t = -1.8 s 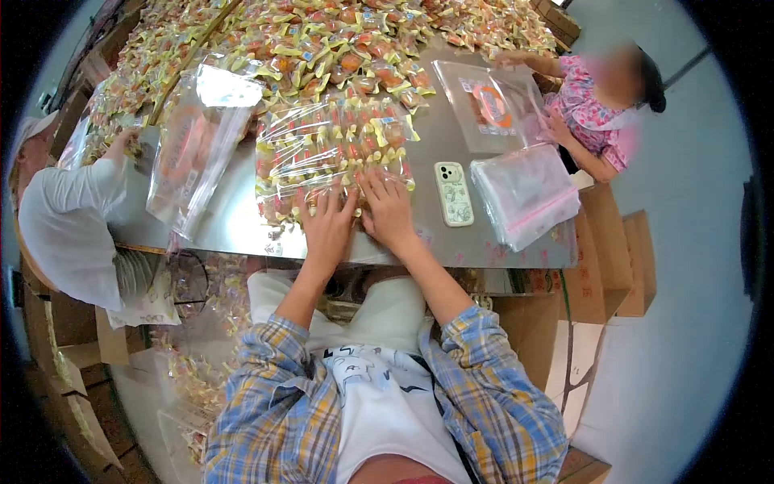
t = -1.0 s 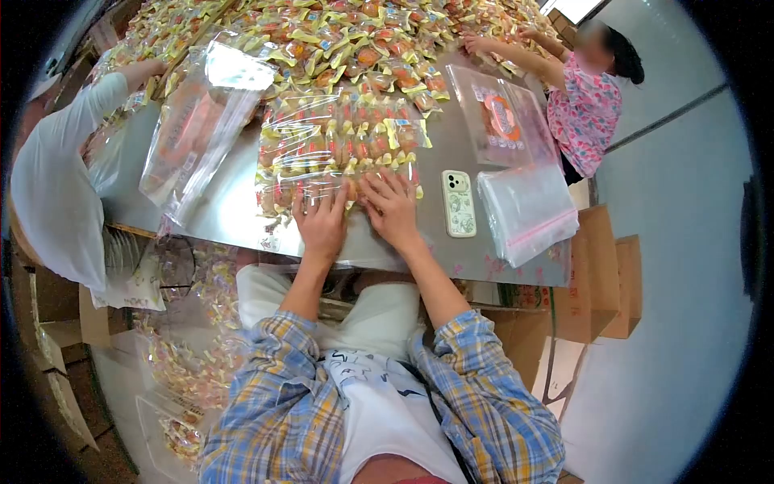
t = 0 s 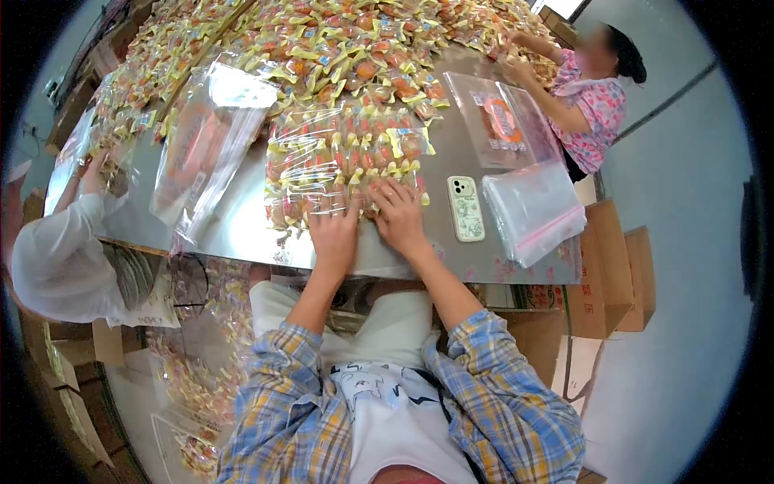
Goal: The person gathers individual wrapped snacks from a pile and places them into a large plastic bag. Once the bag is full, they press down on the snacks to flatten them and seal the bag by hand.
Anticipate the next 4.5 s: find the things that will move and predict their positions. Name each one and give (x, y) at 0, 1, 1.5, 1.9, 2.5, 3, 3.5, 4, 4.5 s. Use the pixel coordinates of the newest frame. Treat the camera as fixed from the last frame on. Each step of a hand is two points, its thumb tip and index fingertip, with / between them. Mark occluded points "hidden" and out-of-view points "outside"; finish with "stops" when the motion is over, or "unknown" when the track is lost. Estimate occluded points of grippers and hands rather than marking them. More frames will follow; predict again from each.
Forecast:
left hand: (349, 215)/(355, 192) (365, 213)/(370, 191) (371, 209)/(374, 188) (371, 208)/(374, 185) (375, 210)/(383, 184) (360, 226)/(368, 199) (311, 232)/(260, 205) (347, 241)/(350, 225) (342, 232)/(346, 207)
right hand: (373, 213)/(370, 187) (393, 217)/(394, 187) (386, 204)/(390, 181) (394, 231)/(389, 208) (416, 202)/(426, 193) (376, 237)/(375, 214) (350, 234)/(354, 206) (354, 225)/(353, 189) (365, 223)/(364, 197)

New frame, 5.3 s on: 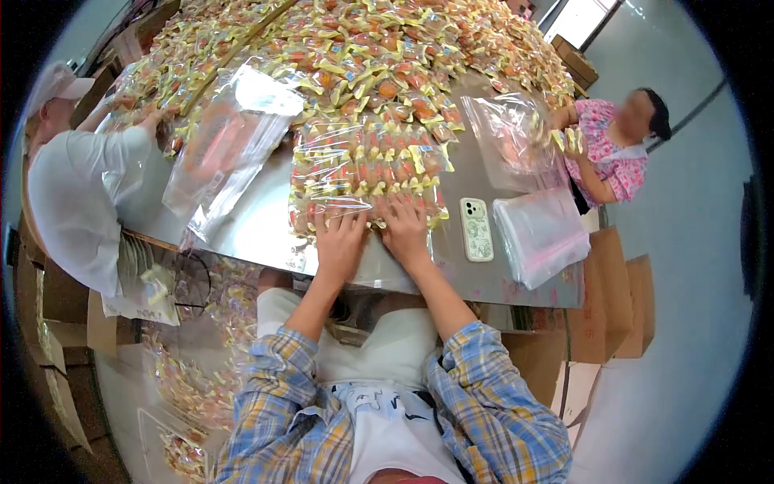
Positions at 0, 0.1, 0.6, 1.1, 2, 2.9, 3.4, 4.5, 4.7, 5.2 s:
left hand: (361, 230)/(361, 210) (361, 229)/(362, 210) (355, 225)/(361, 206) (319, 241)/(300, 218) (304, 238)/(292, 208) (356, 237)/(359, 213) (342, 235)/(349, 219) (340, 229)/(346, 208) (338, 231)/(357, 207) (341, 230)/(353, 209)
right hand: (384, 222)/(379, 196) (385, 221)/(381, 195) (377, 224)/(376, 198) (370, 230)/(370, 211) (324, 233)/(335, 208) (387, 239)/(389, 210) (371, 229)/(382, 209) (372, 230)/(375, 213) stops

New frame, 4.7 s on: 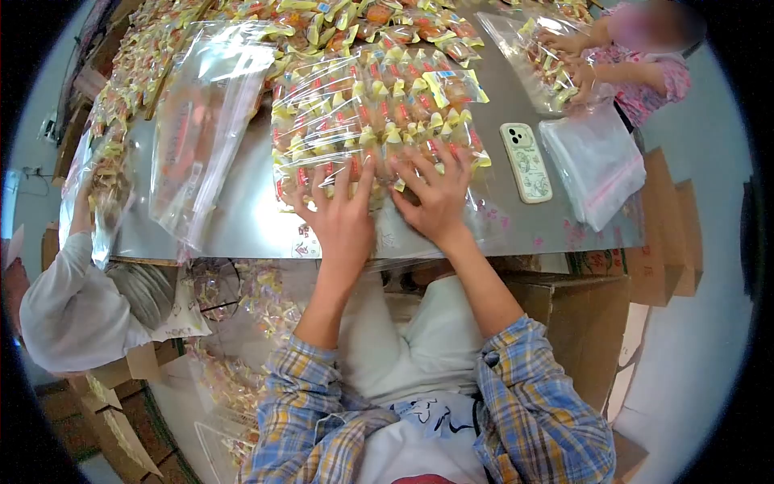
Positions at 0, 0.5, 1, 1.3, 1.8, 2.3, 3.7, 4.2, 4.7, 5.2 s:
clear plastic bag filled with rows of snacks: (371, 127) (372, 126) (372, 127) (373, 128) (378, 132) (376, 132) (384, 129) stops
left hand: (351, 198)/(368, 161) (354, 196)/(363, 166) (379, 196)/(372, 165) (381, 194)/(375, 165) (378, 195)/(373, 164) (369, 191)/(361, 165) (378, 196)/(376, 169) (377, 197)/(376, 167) (379, 197)/(378, 171) (379, 204)/(377, 175)

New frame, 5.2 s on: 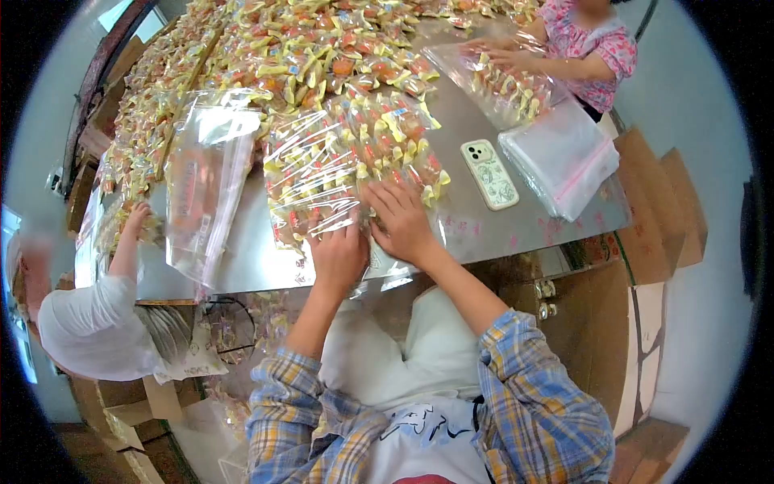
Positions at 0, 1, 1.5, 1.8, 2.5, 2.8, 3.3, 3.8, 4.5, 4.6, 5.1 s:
clear plastic bag filled with rows of snacks: (352, 168) (343, 173) (342, 181) (348, 182) (351, 176) (350, 182) (355, 188) (353, 186) (348, 180) stops
orange snack in yellow-edged wrapper with blue label: (410, 123) (410, 123) (410, 123) (410, 123) (410, 123) (421, 129) (454, 127) stops
left hand: (359, 232)/(353, 208) (288, 291)/(289, 283) (288, 302)/(278, 295) (376, 258)/(366, 255) (373, 251)/(372, 232) (377, 268)/(370, 250) (344, 321)/(337, 306) (348, 282)/(345, 262) (340, 290)/(351, 282) (342, 296)/(353, 287) (339, 307)/(353, 298)
right hand: (375, 222)/(367, 190) (283, 257)/(279, 251) (377, 277)/(384, 268) (380, 260)/(386, 254) (371, 278)/(366, 273) (421, 141)/(418, 120) (390, 309)/(378, 287) (374, 299)/(374, 291) (366, 308)/(352, 291) (364, 310)/(353, 296) (355, 316)/(349, 302)

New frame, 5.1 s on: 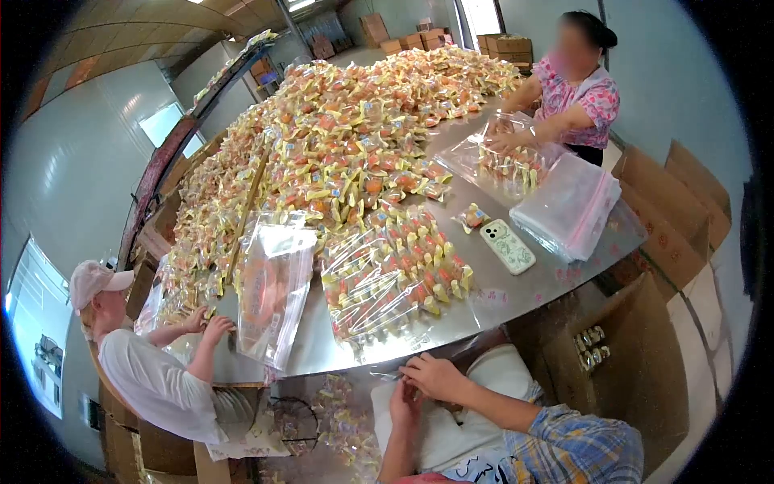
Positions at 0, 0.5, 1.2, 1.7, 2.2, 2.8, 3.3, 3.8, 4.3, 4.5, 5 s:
clear plastic bag filled with rows of snacks: (393, 273) (393, 277) (395, 282) (396, 285) (396, 291) (395, 296) (398, 299) (394, 299) stops
left hand: (397, 381)/(409, 373) (398, 379)/(408, 373) (376, 379)/(386, 372) (368, 381)/(374, 377) (364, 387)/(368, 383) (344, 400)/(337, 396) (349, 405)/(341, 403) (348, 408)/(343, 406) (364, 396)/(356, 396) (432, 386)/(425, 369) (418, 327)/(413, 312)
right hand: (410, 383)/(404, 372) (407, 381)/(400, 371) (411, 381)/(413, 378) (420, 380)/(420, 379) (483, 348)/(477, 344) (605, 307)/(603, 300) (515, 349)/(515, 340) (440, 353)/(428, 333) (437, 334)/(428, 315) (438, 336)/(432, 319) (436, 323)/(422, 301)

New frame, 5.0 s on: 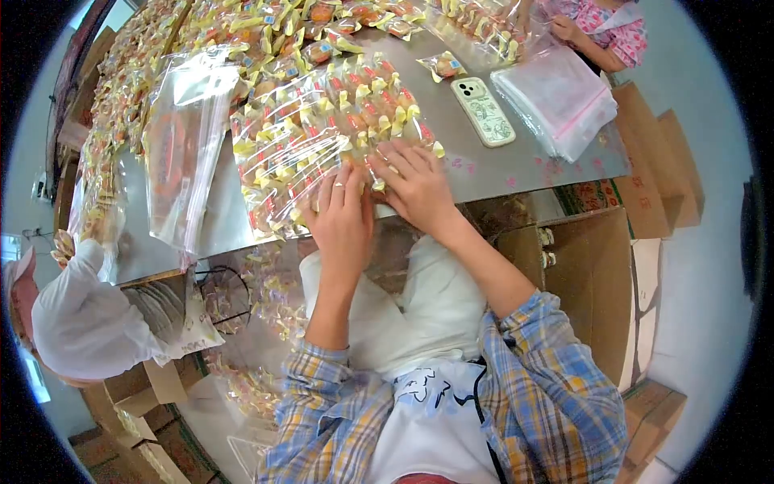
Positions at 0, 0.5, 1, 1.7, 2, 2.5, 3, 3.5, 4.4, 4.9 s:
clear plastic bag filled with rows of snacks: (331, 144) (333, 144) (330, 144) (329, 140) (325, 140) (316, 146) (317, 148) (317, 142) (326, 151) (325, 143)
left hand: (363, 193)/(358, 172) (359, 188)/(351, 180) (384, 220)/(367, 192) (379, 192)/(382, 186) (340, 270)/(354, 242) (278, 284)/(276, 282) (228, 208)/(230, 215) (227, 182)/(227, 196) (231, 183)/(226, 205) (236, 183)/(232, 202)
right hand: (386, 190)/(371, 158) (374, 182)/(373, 154) (420, 324)/(404, 309) (473, 227)/(480, 215) (475, 213)/(469, 189) (461, 211)/(451, 205) (432, 131)/(432, 139) (411, 118)/(418, 126) (416, 112)/(425, 127) (416, 122)/(427, 130)

